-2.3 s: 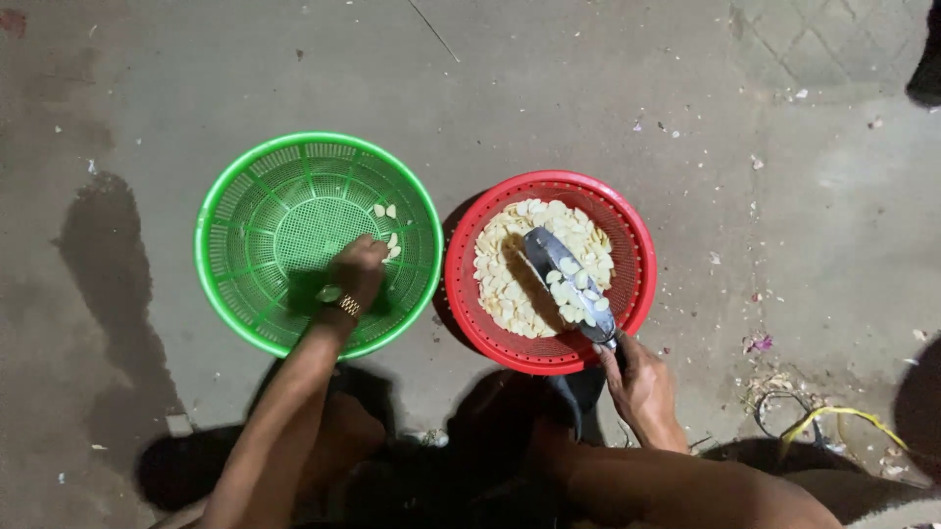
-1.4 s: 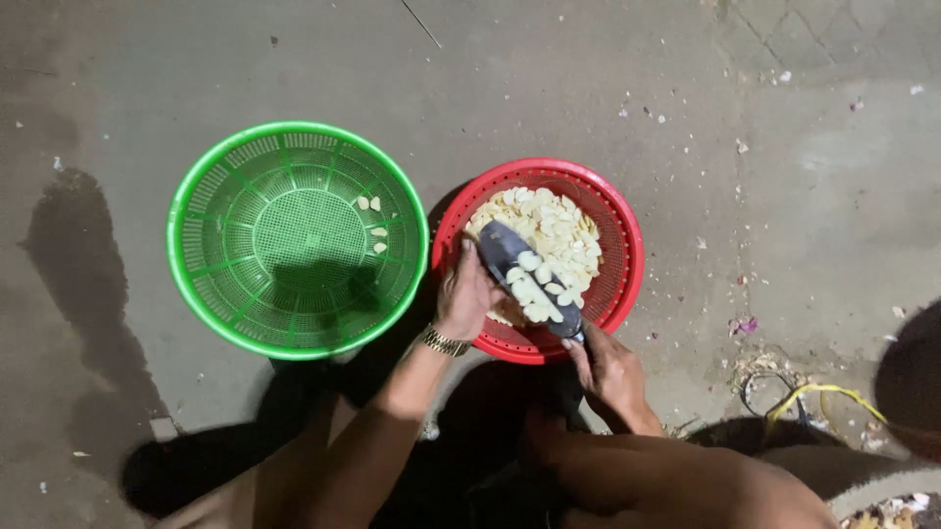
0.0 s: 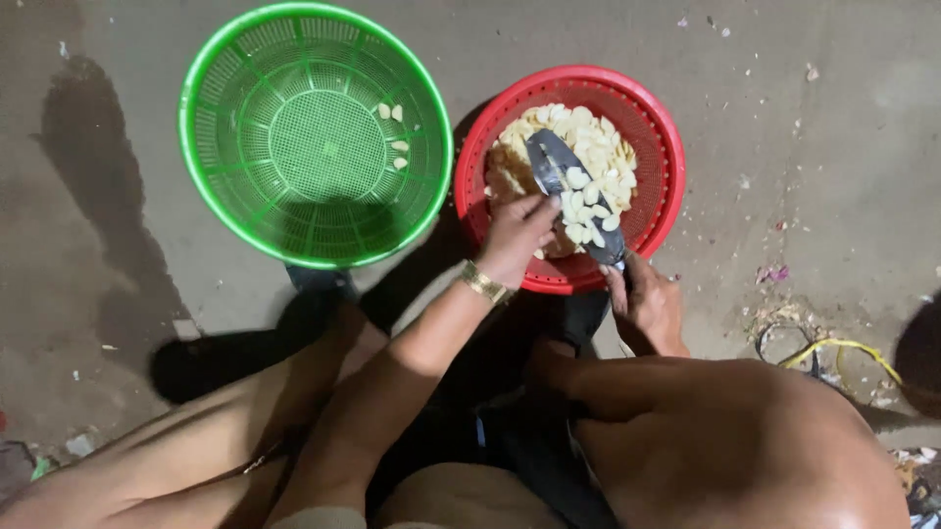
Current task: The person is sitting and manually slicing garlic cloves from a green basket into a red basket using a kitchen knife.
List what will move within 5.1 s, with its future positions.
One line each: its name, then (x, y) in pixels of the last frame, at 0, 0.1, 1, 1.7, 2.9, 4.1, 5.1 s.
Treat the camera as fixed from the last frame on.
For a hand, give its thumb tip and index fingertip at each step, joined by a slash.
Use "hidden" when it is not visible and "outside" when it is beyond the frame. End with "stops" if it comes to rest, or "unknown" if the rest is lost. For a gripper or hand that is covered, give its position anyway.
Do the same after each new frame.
dark-bladed kitchen knife: (576, 198) (598, 194) (593, 194) (577, 215) (574, 222) (597, 198) (579, 215)
peeled garlic clove: (384, 110) (384, 110) (470, 130) hidden hidden hidden hidden
peeled garlic clove: (397, 113) (397, 113) (397, 113) (397, 113) (397, 113) (436, 115) hidden
left hand: (557, 197)/(550, 199) (551, 198)/(549, 183) (466, 136)/(470, 130) (527, 163)/(550, 170) (562, 198)/(560, 194) (440, 119)/(442, 113) (559, 190)/(564, 187)
right hand: (608, 269)/(621, 254) (616, 267)/(628, 256) (611, 262)/(621, 250) (606, 285)/(621, 269) (600, 289)/(612, 273) (610, 269)/(621, 251) (608, 281)/(622, 267)

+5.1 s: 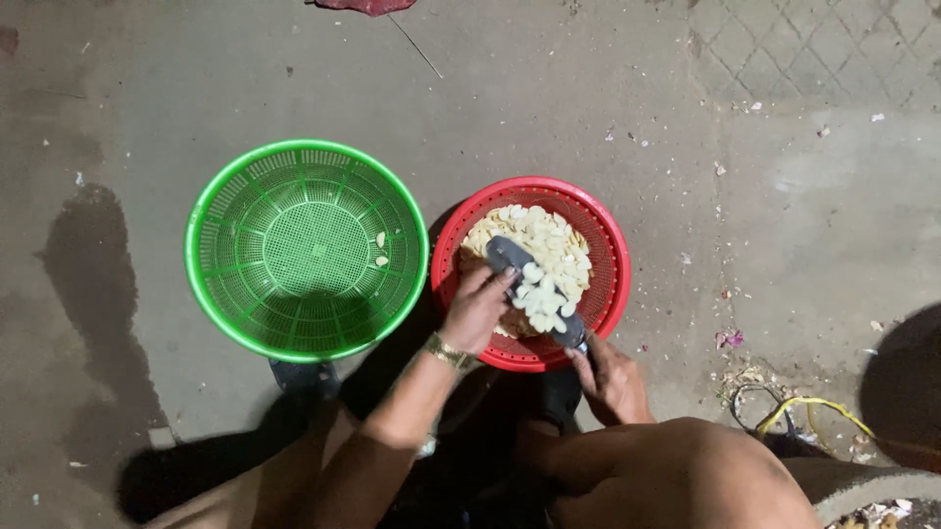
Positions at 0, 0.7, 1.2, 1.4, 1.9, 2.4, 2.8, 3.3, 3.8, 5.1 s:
dark-bladed kitchen knife: (538, 294) (542, 289) (559, 275) (560, 276) (538, 286) (528, 295) (544, 279) (543, 280) (552, 272) (544, 290)
left hand: (514, 274)/(520, 271) (517, 279)/(515, 285) (384, 239)/(377, 228) (389, 242)/(383, 230) (482, 256)/(492, 256) (509, 271)/(507, 275) (515, 284)/(518, 291) (521, 285)/(522, 290) (380, 254)/(377, 252) (499, 254)/(502, 257)

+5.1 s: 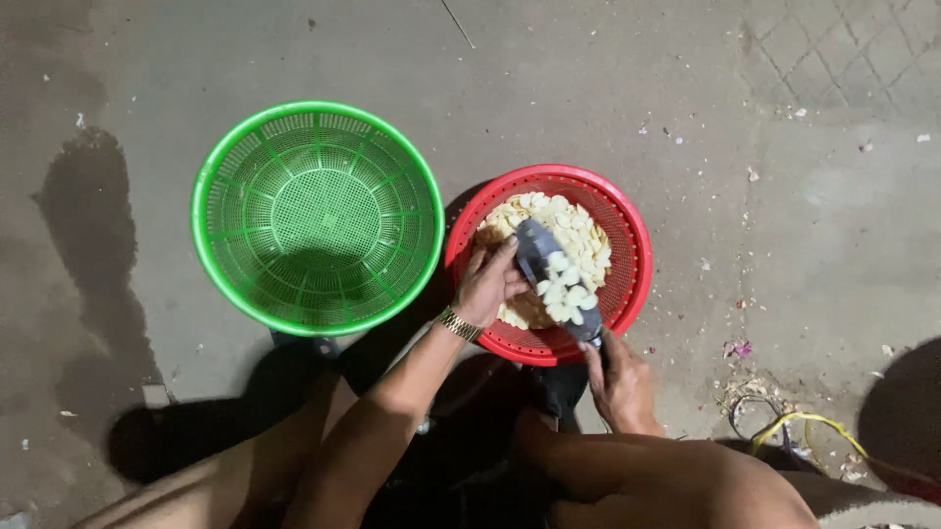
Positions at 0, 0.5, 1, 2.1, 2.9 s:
dark-bladed kitchen knife: (560, 282) (541, 286) (555, 271) (561, 255) (561, 257)
left hand: (519, 242)/(520, 245) (524, 257)/(526, 264) (532, 270)/(533, 286) (568, 265)/(555, 247) (569, 290)/(568, 278)
right hand: (582, 346)/(594, 330) (571, 349)/(583, 337) (574, 338)/(585, 326) (591, 323)/(602, 300) (587, 327)/(603, 302)

